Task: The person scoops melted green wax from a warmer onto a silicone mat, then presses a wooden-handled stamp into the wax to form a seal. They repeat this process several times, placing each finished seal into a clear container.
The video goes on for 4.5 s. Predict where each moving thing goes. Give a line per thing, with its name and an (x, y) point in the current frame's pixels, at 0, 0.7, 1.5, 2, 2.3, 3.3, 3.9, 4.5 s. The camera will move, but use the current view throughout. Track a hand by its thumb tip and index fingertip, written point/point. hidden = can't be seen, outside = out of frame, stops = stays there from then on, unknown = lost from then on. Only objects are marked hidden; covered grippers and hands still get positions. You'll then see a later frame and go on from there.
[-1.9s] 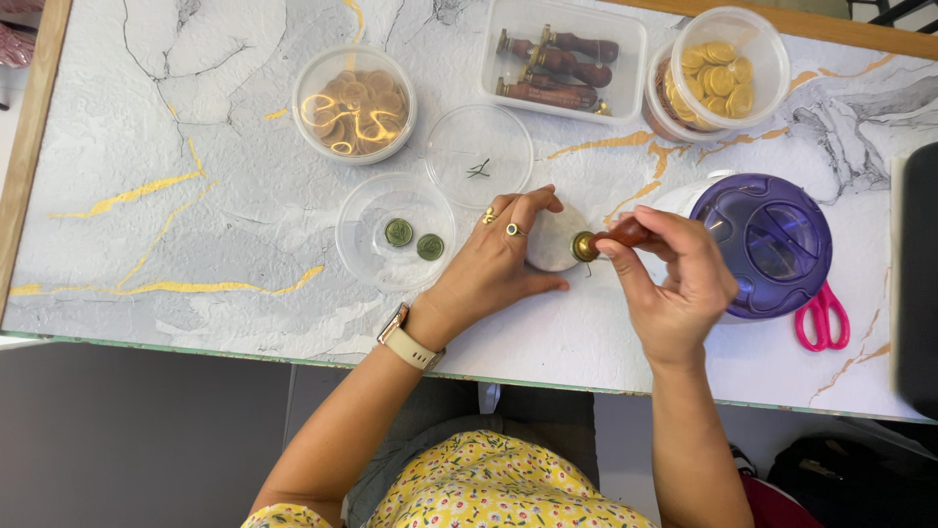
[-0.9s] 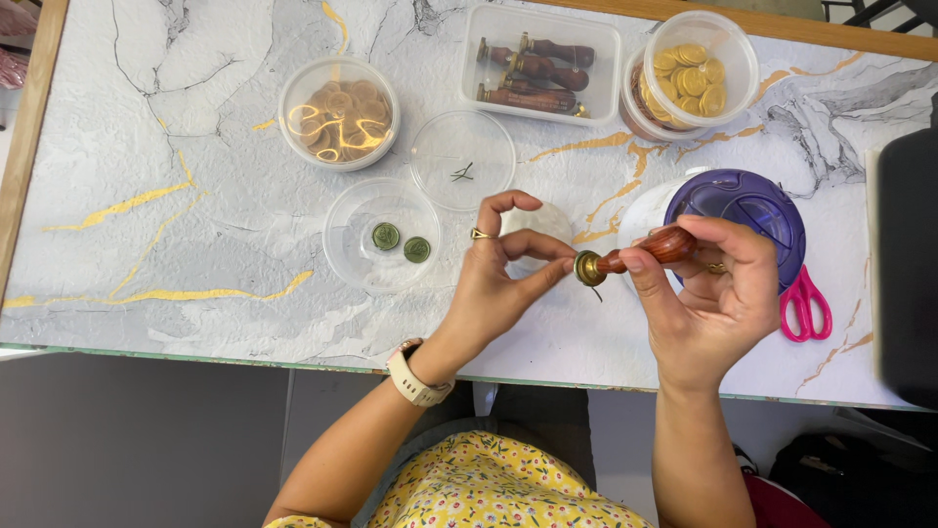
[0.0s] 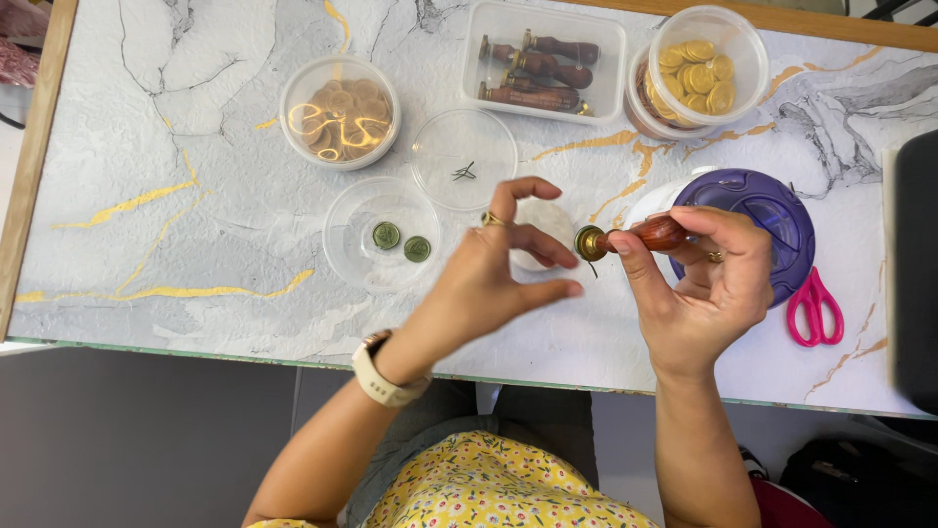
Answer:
wooden-handled brass stamp: (633, 238) (648, 250) (558, 238) (593, 248) (591, 250) (572, 256) (572, 253) (595, 256)
green wax seal: (585, 243) (591, 256) (536, 244) (568, 257) (567, 259) (553, 261) (553, 257) (561, 258)
clear round plastic container: (383, 235) (383, 235) (383, 235) (383, 235) (380, 237) (418, 248) (407, 248) (408, 249)
clear round plastic lid: (465, 158) (465, 158) (465, 158) (465, 158) (465, 158) (486, 170) stops
left hand: (577, 290)/(556, 204) (564, 238)/(538, 178) (516, 273)/(542, 177) (532, 299)/(525, 189) (441, 258)/(447, 192) (485, 231)/(529, 167) (484, 236)/(527, 177) (522, 269)/(525, 184)
right hand: (620, 233)/(684, 220) (642, 242)/(720, 231) (546, 240)/(566, 217) (598, 246)/(620, 217) (587, 250)/(613, 221) (576, 257)/(583, 225) (571, 257)/(581, 225) (603, 261)/(616, 225)

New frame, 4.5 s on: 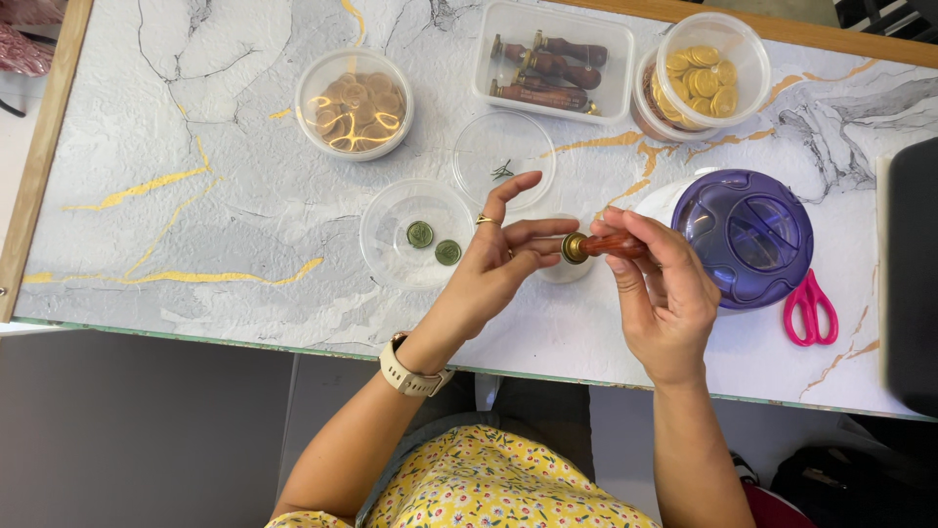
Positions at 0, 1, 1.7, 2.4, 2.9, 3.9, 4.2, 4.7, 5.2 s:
wooden-handled brass stamp: (604, 245) (602, 249) (602, 257) (606, 256) (604, 256) (683, 259) (594, 243) (577, 232) (576, 230)
green wax seal: (569, 249) (565, 237) (562, 245) (562, 249) (560, 247) (548, 249) (542, 267) (430, 240) (442, 221)
left hand: (531, 258)/(536, 175) (546, 241)/(541, 184) (560, 263)/(531, 193) (562, 260)/(538, 197) (555, 258)/(534, 198) (536, 260)/(522, 212) (538, 272)/(513, 217) (419, 245)/(398, 181) (427, 235)/(444, 164)
right hand: (611, 250)/(626, 214) (612, 256)/(611, 237) (600, 260)/(623, 235) (606, 257)/(631, 224) (605, 257)/(626, 226) (692, 263)/(736, 235) (586, 233)/(599, 206) (569, 232)/(588, 189) (576, 242)/(600, 193)

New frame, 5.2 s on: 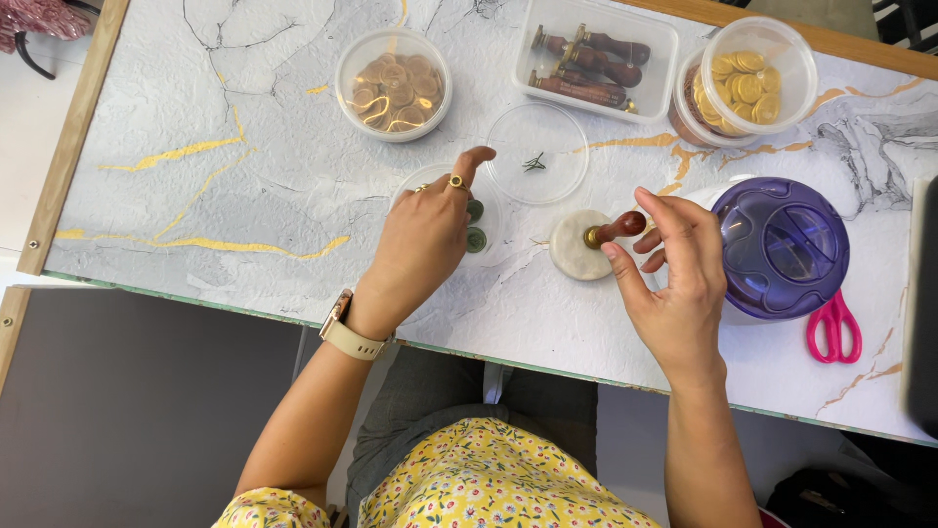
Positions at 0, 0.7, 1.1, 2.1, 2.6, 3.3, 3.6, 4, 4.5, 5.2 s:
purple wax warmer lid: (777, 246) (777, 246) (743, 250) (789, 180) (727, 176) (749, 182) stops
metal spoon: hidden hidden hidden (759, 243) (759, 243) (759, 243) (755, 244) (750, 237) (756, 249) (785, 281)
left hand: (458, 222)/(483, 152) (587, 286)/(606, 260) (586, 281)/(578, 254) (586, 282)/(565, 278) (585, 283)/(567, 280) (679, 351)/(664, 312) (711, 347)/(701, 294) (724, 338)/(707, 270) (735, 332)/(715, 259) (724, 353)/(722, 223)
right hand: (611, 240)/(643, 191) (776, 223)/(846, 173) (674, 285)/(724, 205) (747, 189)/(757, 119) (696, 203)/(685, 161) (791, 242)/(797, 240) (769, 231)/(780, 227) (768, 222)/(779, 218) (780, 234)/(786, 233) (828, 267)/(815, 264)

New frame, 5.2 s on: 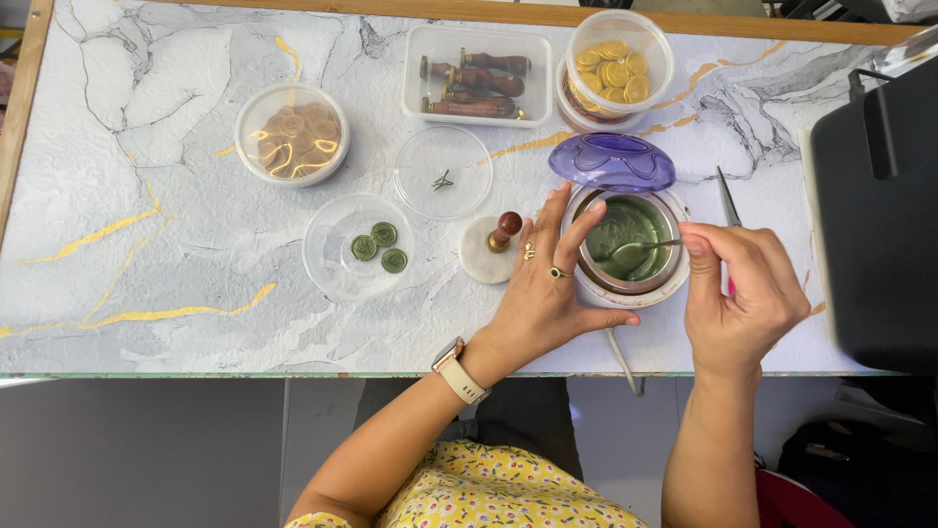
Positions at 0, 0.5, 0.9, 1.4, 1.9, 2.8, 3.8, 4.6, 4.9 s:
wooden-handled brass stamp: (504, 229) (504, 229) (504, 229) (504, 229) (504, 229) (513, 226) (532, 181) stops
round white silicone mat: (491, 248) (491, 248) (491, 248) (491, 248) (491, 248) hidden (499, 250) (538, 241) (555, 239)
metal spoon: (649, 248) (656, 234) (651, 241) (653, 244) (638, 236) (653, 239) (670, 235) (674, 221) (673, 220)
left hand: (637, 324)/(599, 205) (637, 318)/(602, 211) (637, 320)/(601, 212) (636, 319)/(600, 213) (634, 321)/(600, 211) (525, 242)/(523, 190) (530, 290)/(498, 220) (560, 277)/(531, 201) (577, 273)/(557, 193)
right hand: (691, 227)/(685, 227) (708, 224)/(697, 222) (695, 231)/(683, 233) (719, 235)/(706, 234) (674, 219)/(659, 226) (693, 211)/(678, 234) (734, 222)/(703, 233) (730, 217)/(705, 223) (723, 215)/(699, 223)

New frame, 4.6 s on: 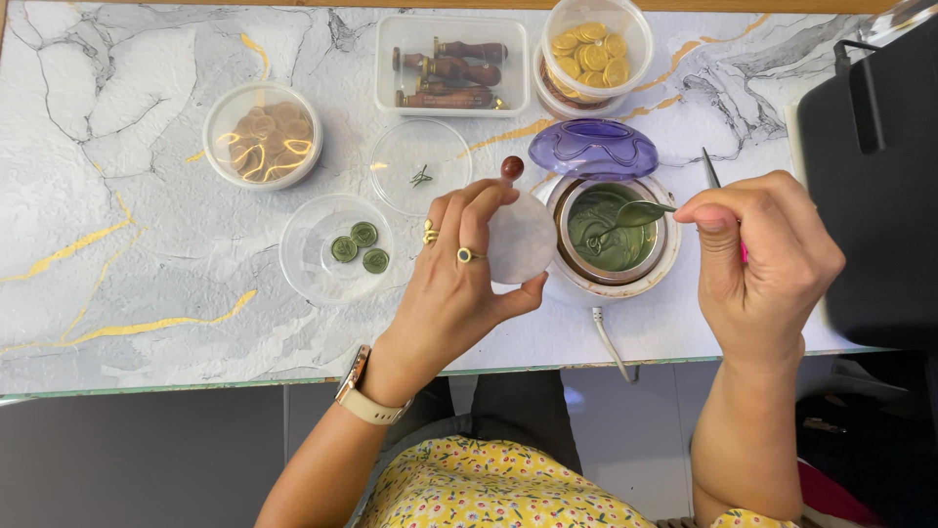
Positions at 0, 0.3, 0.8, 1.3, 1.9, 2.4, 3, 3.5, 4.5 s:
round white silicone mat: (514, 238) (530, 235) (541, 238) (540, 241) (565, 237) (575, 241) (572, 242) (571, 248) (572, 257)
metal spoon: (652, 211) (651, 211) (647, 214) (639, 221) (661, 217) (617, 229) (628, 238) (604, 232) (626, 240)
left hand: (542, 272)/(507, 196) (560, 267)/(533, 186) (570, 272)/(546, 189) (567, 273)/(547, 193) (588, 271)/(575, 185) (597, 280)/(574, 190) (596, 284)/(574, 194) (595, 290)/(571, 201) (595, 295)/(570, 211)
right hand: (711, 204)/(687, 211) (704, 202)/(681, 210) (697, 206)/(676, 213) (683, 208)/(667, 218) (748, 227)/(709, 223) (668, 239)/(649, 232) (677, 239)/(662, 240) (652, 230)/(639, 233) (682, 235)/(663, 241)

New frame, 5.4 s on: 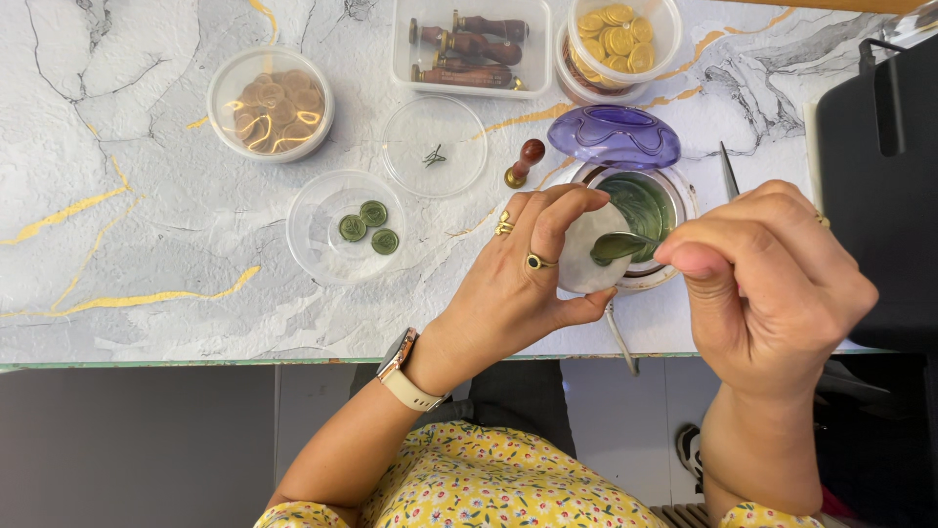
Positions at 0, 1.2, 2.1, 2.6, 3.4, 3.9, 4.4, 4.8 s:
round white silicone mat: (589, 246) (593, 258) (594, 258) (594, 262) (587, 263) stops
metal spoon: (630, 245) (641, 239) (648, 267) (660, 250) (618, 249) (614, 267) (646, 280) (655, 269)
left hand: (613, 286)/(592, 204) (616, 300)/(600, 216) (616, 299)/(601, 216) (614, 302)/(602, 223) (609, 303)/(591, 224) (607, 304)/(590, 222) (610, 305)/(592, 222) (606, 307)/(592, 230)
right hand: (689, 244)/(670, 246) (697, 227)/(676, 237) (713, 281)/(685, 273) (719, 247)/(696, 252) (658, 248)/(649, 248) (656, 276)/(646, 270) (708, 289)/(686, 287) (716, 267)/(694, 273)

